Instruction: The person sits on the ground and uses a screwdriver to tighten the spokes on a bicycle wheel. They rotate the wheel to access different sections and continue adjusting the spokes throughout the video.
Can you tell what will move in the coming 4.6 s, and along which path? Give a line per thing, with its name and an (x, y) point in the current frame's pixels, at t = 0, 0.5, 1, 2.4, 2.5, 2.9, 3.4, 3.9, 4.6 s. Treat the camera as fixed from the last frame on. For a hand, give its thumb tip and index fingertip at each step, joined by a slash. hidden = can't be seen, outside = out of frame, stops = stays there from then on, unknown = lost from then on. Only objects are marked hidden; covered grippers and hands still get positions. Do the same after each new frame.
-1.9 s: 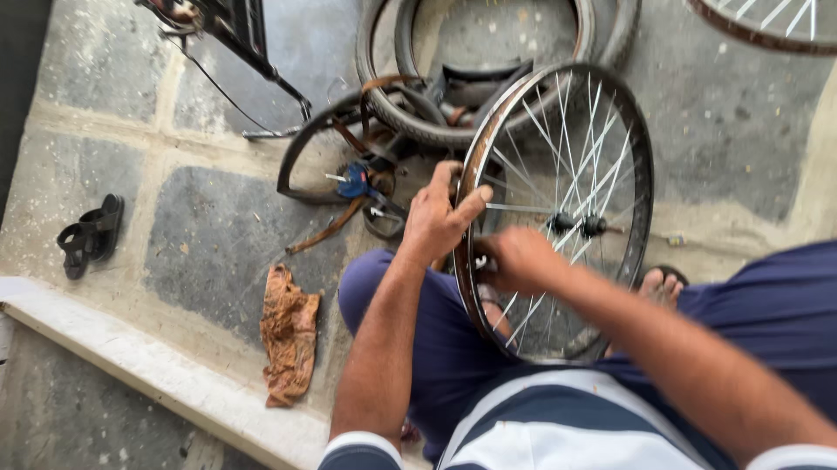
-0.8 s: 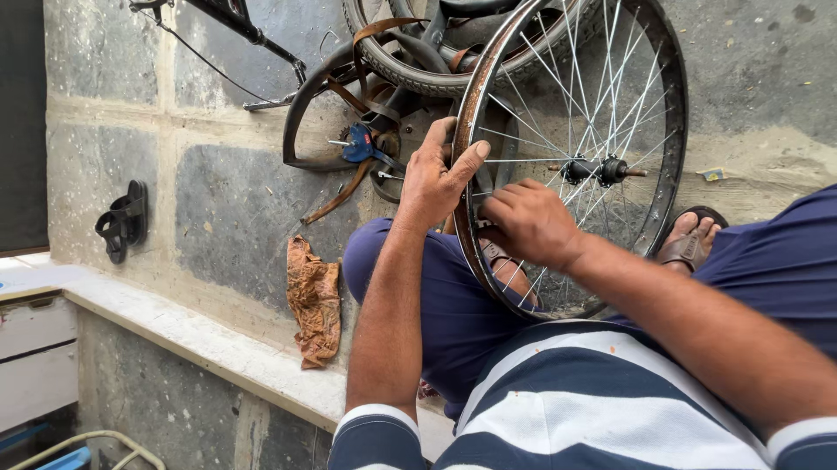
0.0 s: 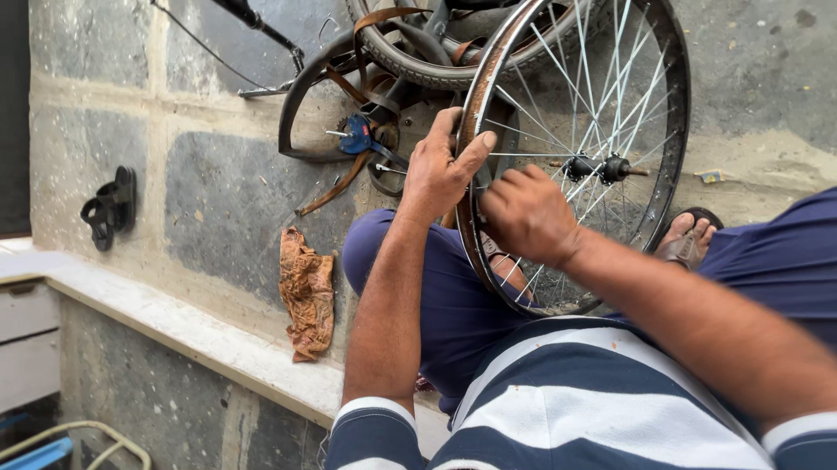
rusty spoked bicycle wheel: (579, 161) (565, 167) (572, 162) (562, 154) (553, 157) (545, 162) (566, 150) (582, 152) (576, 156)
small metal spoke wrench: (483, 213) (487, 213) (492, 213) (485, 204) (487, 204) (496, 203) (490, 200) (488, 210) (484, 213)
left hand: (490, 136)/(471, 122) (490, 136)/(470, 115) (493, 134)/(474, 120) (459, 107)/(463, 108) (454, 105)/(464, 117) (439, 98)/(455, 127) (467, 110)/(469, 115) (463, 117)/(469, 123) (458, 122)/(465, 125)
right hand: (480, 219)/(494, 209) (482, 223)/(472, 204) (489, 230)/(499, 212) (488, 213)/(483, 195) (488, 198)/(479, 189) (496, 226)/(488, 194) (491, 219)/(487, 204) (494, 215)/(490, 191) (489, 227)/(477, 191)

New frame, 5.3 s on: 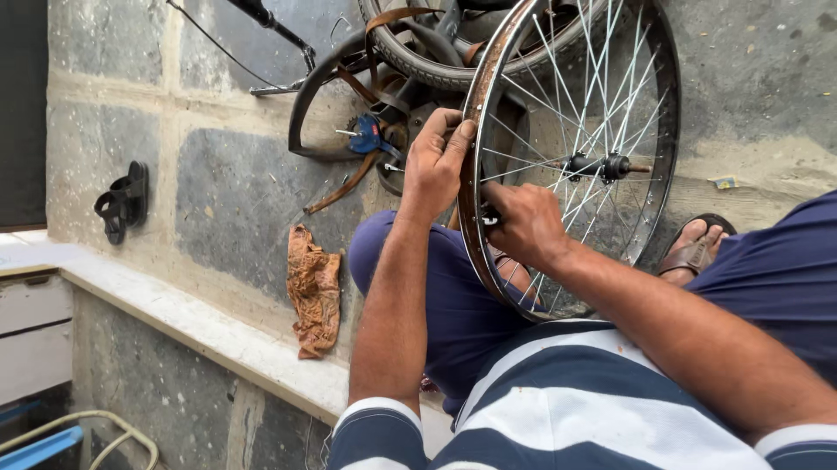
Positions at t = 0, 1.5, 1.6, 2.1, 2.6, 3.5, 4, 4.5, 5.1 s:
rusty spoked bicycle wheel: (575, 161) (581, 166) (578, 165) (571, 168) (582, 160) (566, 160) (550, 160) (550, 169) (579, 149)
small metal spoke wrench: (490, 219) (494, 212) (491, 205) (495, 212) (489, 222) (491, 199) (502, 199) (500, 202) (494, 201)
right hand: (493, 214)/(488, 192) (496, 233)/(502, 214) (502, 225)/(496, 210) (496, 235)/(493, 210) (492, 236)/(482, 203) (494, 203)/(487, 190) (504, 183)/(494, 187) (508, 192)/(495, 189) (495, 219)/(501, 199)

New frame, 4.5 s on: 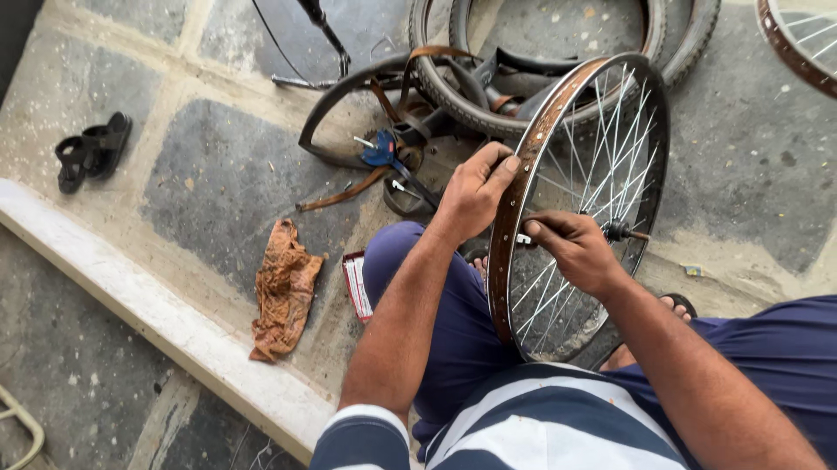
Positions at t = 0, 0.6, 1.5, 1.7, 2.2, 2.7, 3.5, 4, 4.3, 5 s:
rusty spoked bicycle wheel: (585, 219) (608, 209) (613, 215) (611, 212) (604, 216) (585, 221) (576, 218) (572, 219) (576, 220) (581, 224)
small metal spoke wrench: (526, 239) (520, 237) (510, 244) (519, 244) (526, 245) (549, 259) (541, 264) (539, 251) (541, 255) (546, 256)
left hand: (513, 157)/(517, 167) (512, 162)/(516, 168) (508, 165)/(514, 172) (508, 165)/(512, 172) (520, 166)/(522, 176) (527, 172)/(525, 179) (529, 172)/(524, 183) (526, 169)/(522, 179) (528, 168)/(525, 180) (527, 175)/(521, 183)
right hand: (537, 231)/(522, 226) (519, 253)/(525, 236) (509, 254)/(509, 218) (533, 246)/(521, 237) (519, 257)/(510, 224) (524, 257)/(535, 242) (536, 262)/(521, 242) (535, 270)/(533, 248) (540, 260)/(527, 230) (524, 266)/(522, 243)

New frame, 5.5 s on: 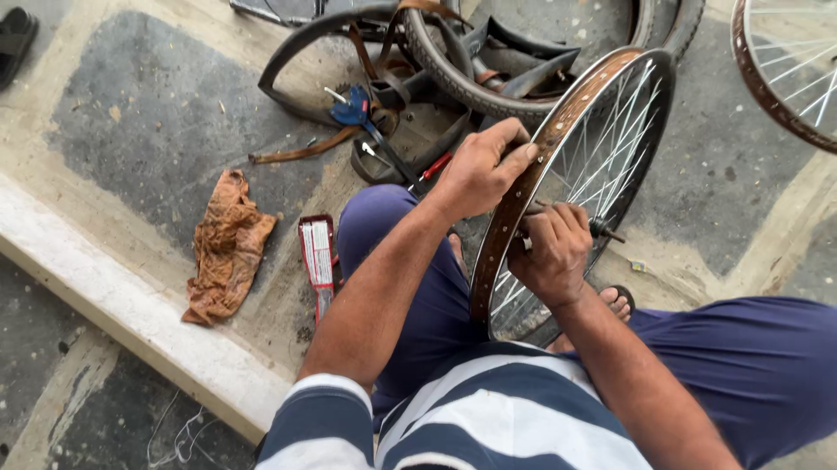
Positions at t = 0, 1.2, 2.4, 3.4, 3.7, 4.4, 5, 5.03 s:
rusty spoked bicycle wheel: (574, 206) (571, 210) (605, 179) (588, 180) (581, 191) (584, 180) (585, 171) (585, 171)
small metal spoke wrench: (526, 239) (542, 237) (636, 174) hidden hidden (600, 198) (601, 189) (598, 189)
left hand: (534, 144)/(524, 153) (541, 148)/(533, 156) (612, 214)/(621, 146) (622, 198)/(586, 100) (619, 218)/(587, 99) (607, 234)/(575, 111) stops
right hand: (515, 225)/(525, 222) (518, 251)/(516, 215) (638, 174)/(631, 148) (583, 166)/(600, 127) (576, 161)/(583, 131) (606, 189)/(610, 153) (608, 181)/(578, 147) (603, 182)/(577, 146)

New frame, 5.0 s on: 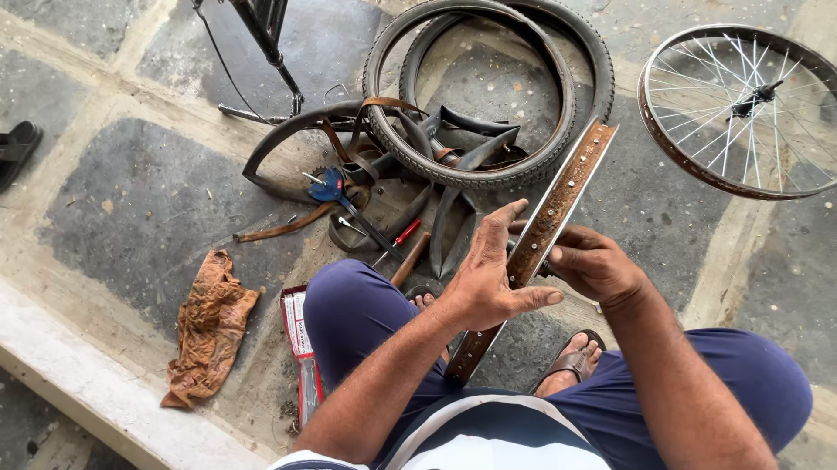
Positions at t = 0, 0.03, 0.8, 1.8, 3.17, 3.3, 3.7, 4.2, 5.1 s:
rusty spoked bicycle wheel: (534, 248) (534, 248) (533, 255) (578, 243) (544, 251) (540, 253) (544, 253) (541, 253) (548, 243)
left hand: (558, 301)/(515, 199) (558, 300)/(515, 199) (542, 275)/(531, 201) (535, 339)/(534, 261) (550, 328)/(521, 236) (547, 328)/(515, 237) (544, 329)/(523, 237) (540, 325)/(518, 236) (540, 352)/(513, 256)
right hand: (554, 255)/(525, 228) (549, 256)/(524, 227) (558, 252)/(556, 238) (588, 256)/(567, 240) (540, 260)/(552, 245) (535, 255)/(554, 259) (561, 268)/(539, 244) (534, 266)/(525, 236) (563, 242)/(548, 230)

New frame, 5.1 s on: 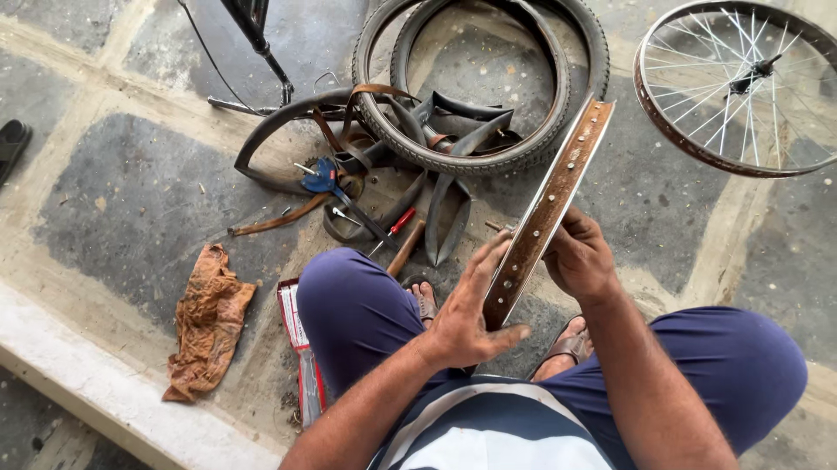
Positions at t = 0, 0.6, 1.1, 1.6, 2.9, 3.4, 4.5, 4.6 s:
rusty spoked bicycle wheel: (541, 222) (535, 231) (535, 233) (538, 241) (541, 243) (542, 247) (546, 217) (550, 214)
left hand: (535, 330)/(506, 235) (535, 287)/(523, 191) (517, 222)/(542, 214) (514, 234)/(537, 227) (519, 242)/(542, 233) (528, 227)/(550, 229) (521, 297)/(519, 208) (518, 306)/(517, 223)
right hand: (557, 221)/(541, 210) (545, 231)/(545, 211) (537, 244)/(541, 217) (526, 232)/(542, 214) (529, 239)/(543, 230) (531, 247)/(536, 215) (563, 239)/(566, 224) (555, 242)/(558, 227)

